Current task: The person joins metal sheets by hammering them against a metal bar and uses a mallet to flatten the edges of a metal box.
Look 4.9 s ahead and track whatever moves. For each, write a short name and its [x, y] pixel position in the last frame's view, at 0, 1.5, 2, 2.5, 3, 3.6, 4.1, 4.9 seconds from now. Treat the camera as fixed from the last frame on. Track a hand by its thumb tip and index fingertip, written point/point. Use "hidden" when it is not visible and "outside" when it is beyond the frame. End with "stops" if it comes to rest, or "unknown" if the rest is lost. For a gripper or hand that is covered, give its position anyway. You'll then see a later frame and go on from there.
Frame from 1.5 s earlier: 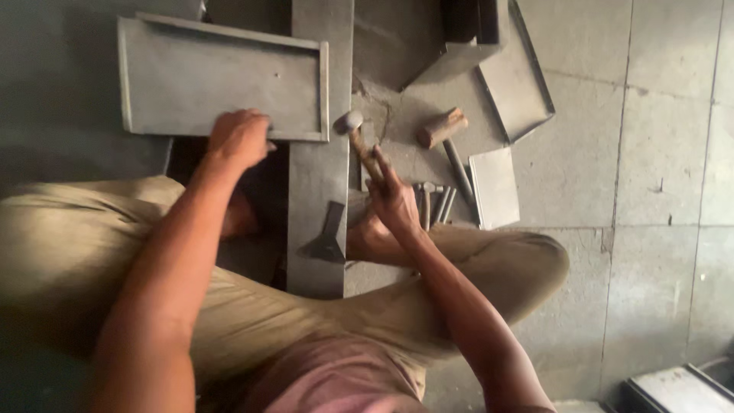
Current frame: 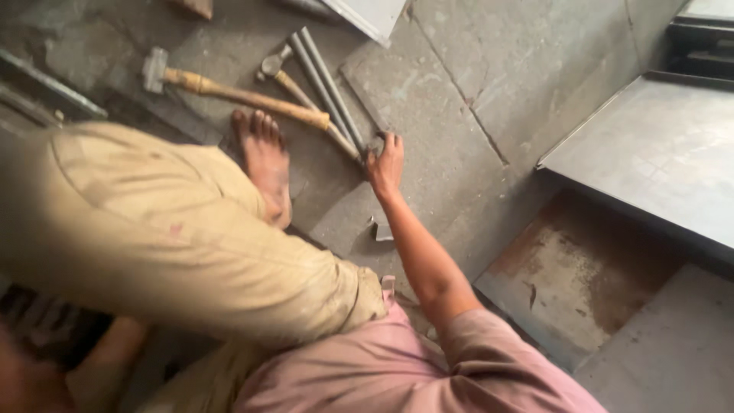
rectangular metal panel with folded rims and a hole: hidden outside outside outside [1, 179] [87, 210] [8, 173] outside
flat steel chisel blade: [376, 146] [161, 205] [112, 132] [51, 96] [15, 35] [60, 201] [107, 186] [76, 89]
left hand: [23, 309]/[41, 298] outside outside outside outside [44, 163]/[29, 124] outside outside
right hand: [372, 149]/[379, 132] [159, 199]/[169, 186] [111, 132]/[130, 117] [35, 92]/[67, 84] [24, 26]/[51, 17] [71, 194]/[92, 162] [108, 169]/[114, 151] [102, 82]/[117, 65]

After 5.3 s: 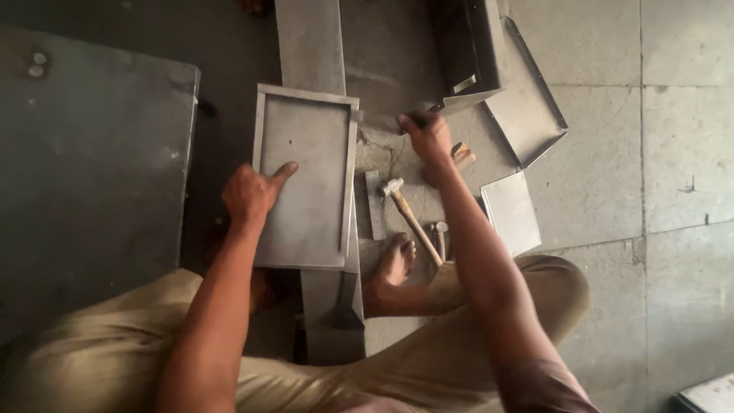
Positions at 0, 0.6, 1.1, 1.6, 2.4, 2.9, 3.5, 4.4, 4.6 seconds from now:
rectangular metal panel with folded rims and a hole: [305, 176] [310, 163] [311, 164] [246, 171] [240, 179] [240, 179] [226, 154] [220, 185] [221, 185]
steel hammer with long wooden handle: [413, 220] [413, 220] [413, 220] [413, 220] [413, 220] [413, 220] [403, 210] [374, 159] [373, 169]
flat steel chisel blade: [384, 122] [369, 225] [358, 247] [362, 195] [373, 169] [369, 132] [257, 127] [275, 141] [279, 140]
left hand: [295, 169]/[255, 182] [299, 162]/[257, 166] [303, 157]/[261, 159] [292, 141]/[261, 121] [284, 146]/[260, 133] [282, 145]/[255, 116] [286, 134]/[255, 113] [273, 130]/[259, 152] [274, 133]/[261, 153]
right hand: [400, 122]/[400, 128] [385, 233]/[390, 232] [374, 245]/[381, 242] [383, 194]/[385, 191] [384, 165]/[390, 167] [387, 157]/[385, 167] [398, 229]/[414, 210] [365, 170]/[366, 135] [366, 171]/[366, 139]

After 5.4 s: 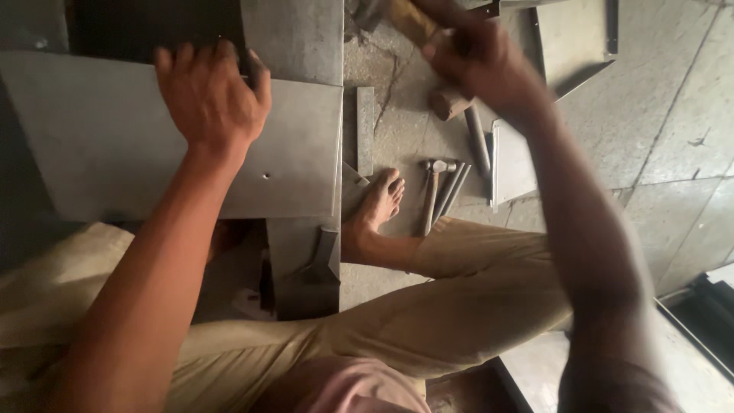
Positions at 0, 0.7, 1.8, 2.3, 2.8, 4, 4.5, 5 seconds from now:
rectangular metal panel with folded rims and a hole: [178, 138] [174, 129] hidden [140, 133] [135, 126] [175, 91] [175, 100] [175, 108]
steel hammer with long wooden handle: [436, 40] [423, 61] [340, 242] [344, 258] [376, 254] [342, 189] [351, 214] [351, 214]
flat steel chisel blade: [245, 67] [248, 60] hidden hidden hidden [208, 30] [164, 9] outside
flat metal sheet with riveted hinge strip: [514, 161] [514, 161] [514, 161] [514, 161] [514, 161] [514, 161] [521, 151] [435, 120]
right hand: [432, 54]/[429, 6] [406, 65]/[398, 27] [353, 206]/[339, 181] [345, 227]/[332, 194] [364, 203]/[349, 173] [352, 167]/[355, 166] [482, 159]/[490, 158] [497, 147]/[495, 129]

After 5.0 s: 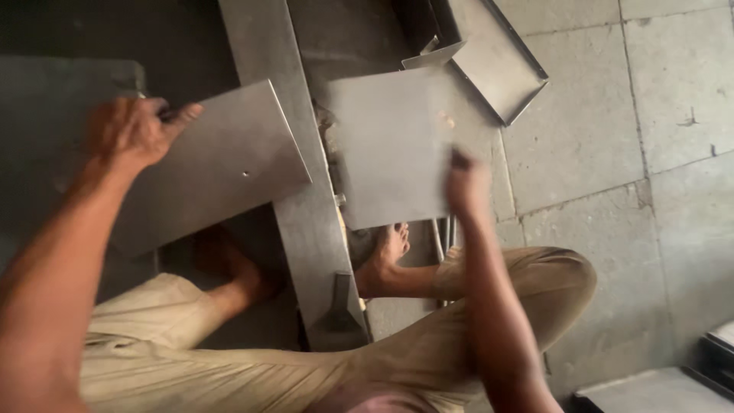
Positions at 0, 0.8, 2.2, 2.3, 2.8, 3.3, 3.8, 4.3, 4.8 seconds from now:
rectangular metal panel with folded rims and a hole: [201, 166] [486, 153] [371, 105] [377, 111] [419, 146] [395, 143] stops
steel hammer with long wooden handle: [346, 238] [346, 238] [346, 238] [346, 238] [346, 238] [357, 229] [317, 150] [295, 99] [325, 171]
flat metal sheet with riveted hinge strip: [390, 147] [311, 198] [273, 150] [274, 153] [276, 163] [264, 152] [256, 154] stops
right hand: [457, 161]/[451, 150] [466, 168]/[495, 145] [409, 166]/[401, 162] [410, 167]/[403, 163] [420, 185]/[407, 184] [366, 223]/[384, 207] [345, 165]/[335, 133] [333, 124]/[330, 85] [347, 186]/[349, 155]

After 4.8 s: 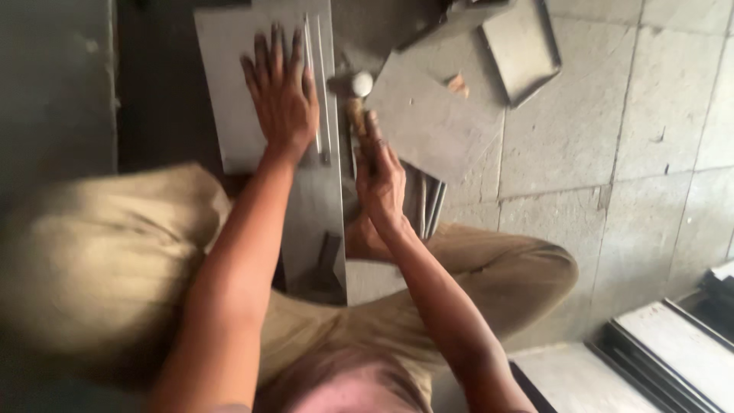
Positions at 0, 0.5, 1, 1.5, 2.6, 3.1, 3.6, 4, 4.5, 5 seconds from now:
rectangular metal panel with folded rims and a hole: [436, 117] [436, 117] [455, 111] [432, 82] [424, 92] [419, 98] [417, 95] [492, 81] [664, 67] [528, 46]
steel hammer with long wooden handle: [365, 140] [350, 203] [362, 227] [362, 227] [362, 227] [362, 227] [362, 227] [362, 227] hidden hidden
flat metal sheet with riveted hinge strip: [262, 89] [282, 90] [291, 94] [290, 87] [282, 107] [281, 115] [302, 85] [321, 57] hidden hidden
left hand: [308, 66]/[296, 26] [341, 85]/[326, 40] [334, 86]/[320, 42] [334, 84]/[317, 44] [335, 84]/[307, 57] [329, 85]/[307, 58] unknown
right hand: [361, 146]/[372, 112] [351, 187]/[357, 172] [436, 141]/[426, 135] [421, 126]/[423, 124] [420, 121]/[416, 115] [418, 119]/[415, 114] [417, 116]/[411, 111] [462, 122]/[458, 108] [513, 109]/[506, 74] [417, 99]/[383, 50]

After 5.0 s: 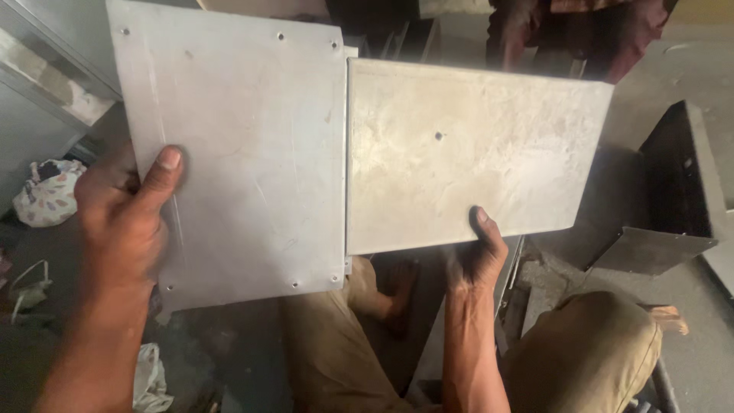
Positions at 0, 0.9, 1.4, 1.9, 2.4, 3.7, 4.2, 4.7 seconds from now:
rectangular metal panel with folded rims and a hole: [473, 155] [454, 163] [454, 161] [461, 164] [470, 168] [470, 219] [444, 212] [484, 186]
flat metal sheet with riveted hinge strip: [241, 155] [244, 187] [245, 185] [258, 179] [265, 167] [403, 213] [425, 221] [450, 229]
left hand: [173, 155]/[184, 141] [182, 155]/[191, 149] [185, 149]/[191, 155] [205, 149]/[208, 130] [210, 153]/[214, 154] [422, 202]/[418, 206] [476, 162]/[463, 178] [515, 162]/[485, 186]
right hand: [479, 213]/[475, 196] [464, 218]/[464, 215] [465, 215]/[466, 214] [472, 221]/[471, 218] [479, 222]/[475, 208] [539, 242]/[527, 239] [478, 341]/[482, 346] [557, 372]/[588, 382]

